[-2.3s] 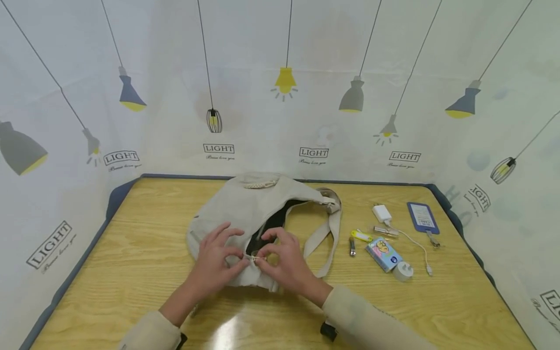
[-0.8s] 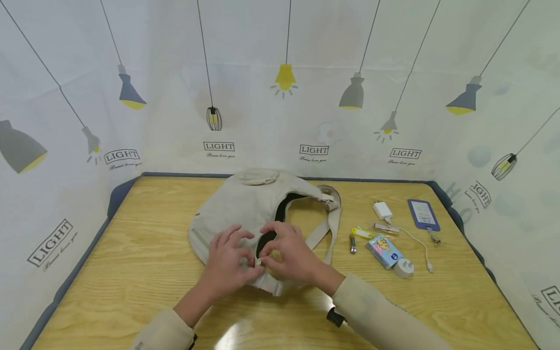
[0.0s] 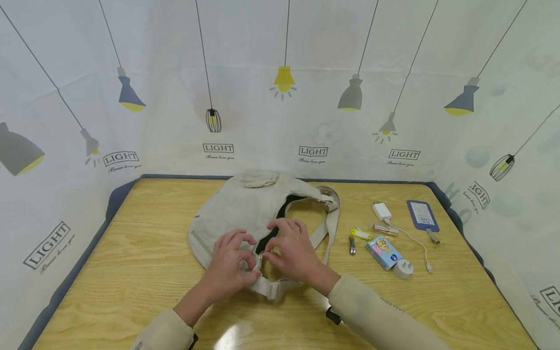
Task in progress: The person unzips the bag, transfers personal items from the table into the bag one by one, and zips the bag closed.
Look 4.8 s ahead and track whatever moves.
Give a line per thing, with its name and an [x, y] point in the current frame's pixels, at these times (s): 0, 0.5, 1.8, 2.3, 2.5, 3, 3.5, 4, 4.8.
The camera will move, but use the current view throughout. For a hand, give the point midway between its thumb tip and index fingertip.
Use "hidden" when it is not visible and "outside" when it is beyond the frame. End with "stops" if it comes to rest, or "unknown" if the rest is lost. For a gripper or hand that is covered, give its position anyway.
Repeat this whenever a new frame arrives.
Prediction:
left hand: [256, 268] [258, 269] [259, 261] [257, 265] [262, 260] [262, 250] [261, 251] [259, 254] [270, 236]
right hand: [268, 250] [272, 247] [272, 245] [273, 239] [273, 240] [275, 243] [278, 243] [284, 230] [290, 223]

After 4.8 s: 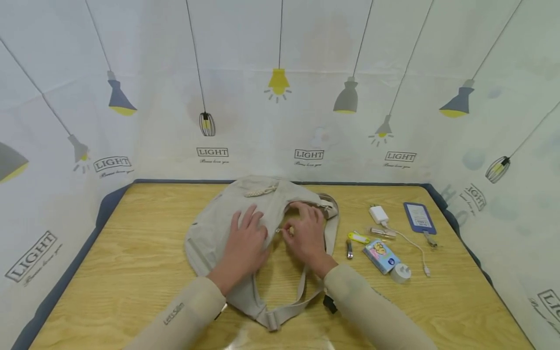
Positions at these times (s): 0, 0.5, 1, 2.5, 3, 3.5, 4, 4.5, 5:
left hand: [267, 241] [270, 230] [269, 231] [277, 218] [273, 218] [272, 218] [270, 218] [275, 220] [254, 203]
right hand: [286, 227] [288, 225] [292, 217] [300, 209] [308, 205] [321, 202] [323, 201] [324, 202] [323, 208]

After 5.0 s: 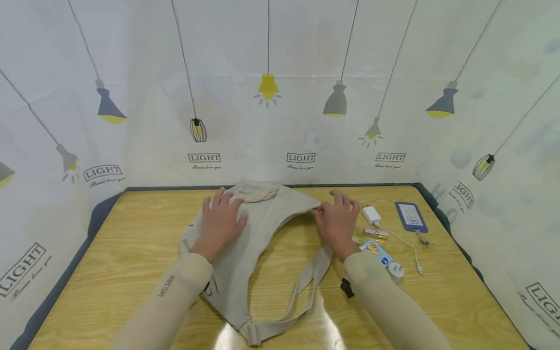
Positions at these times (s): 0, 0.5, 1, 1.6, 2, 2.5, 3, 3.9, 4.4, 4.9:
beige fabric shoulder bag: [234, 243] [238, 243] [247, 252] [254, 261] [255, 261] [255, 262] stops
left hand: [247, 207] [238, 214] [243, 232] [249, 249] [249, 229] [262, 210] [268, 207] stops
right hand: [316, 210] [289, 219] [286, 217] [285, 219] [289, 218] [289, 210] [286, 213] [285, 209] [285, 207] [283, 199]

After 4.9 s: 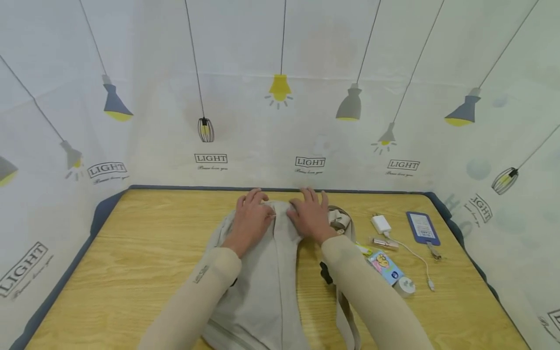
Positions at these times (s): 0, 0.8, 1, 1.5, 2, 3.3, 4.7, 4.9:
beige fabric shoulder bag: [256, 271] [257, 273] [257, 274] [256, 271] [256, 270] [256, 271] [251, 255] [249, 255]
left hand: [274, 214] [273, 216] [272, 216] [270, 227] [271, 223] [272, 227] [267, 237] [267, 244]
right hand: [290, 203] [287, 202] [287, 201] [288, 198] [289, 204] [296, 205] [303, 191] [303, 191]

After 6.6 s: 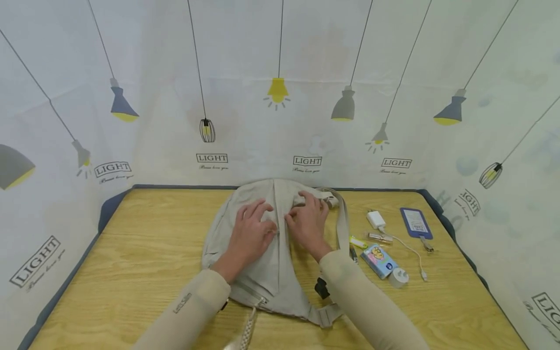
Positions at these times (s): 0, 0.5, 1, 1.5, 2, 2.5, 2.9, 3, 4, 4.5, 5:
left hand: [275, 227] [275, 235] [276, 246] [278, 260] [277, 269] [276, 270] [270, 254] [268, 249] [266, 240] [268, 229] [269, 221]

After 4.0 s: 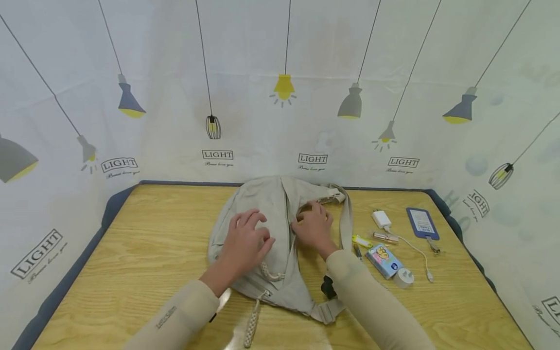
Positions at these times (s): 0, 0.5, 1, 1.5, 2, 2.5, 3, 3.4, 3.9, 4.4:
beige fabric shoulder bag: [262, 240] [262, 240] [263, 239] [265, 241] [266, 241] [268, 242] [269, 242] [271, 233] [275, 225] [273, 232]
left hand: [271, 238] [273, 227] [274, 219] [286, 224] [285, 222] [277, 218] [264, 213] [248, 197] [232, 190] [238, 198]
right hand: [294, 218] [294, 220] [295, 213] [296, 216] [296, 217] [299, 218] [302, 219] [308, 212] [314, 205] [310, 209]

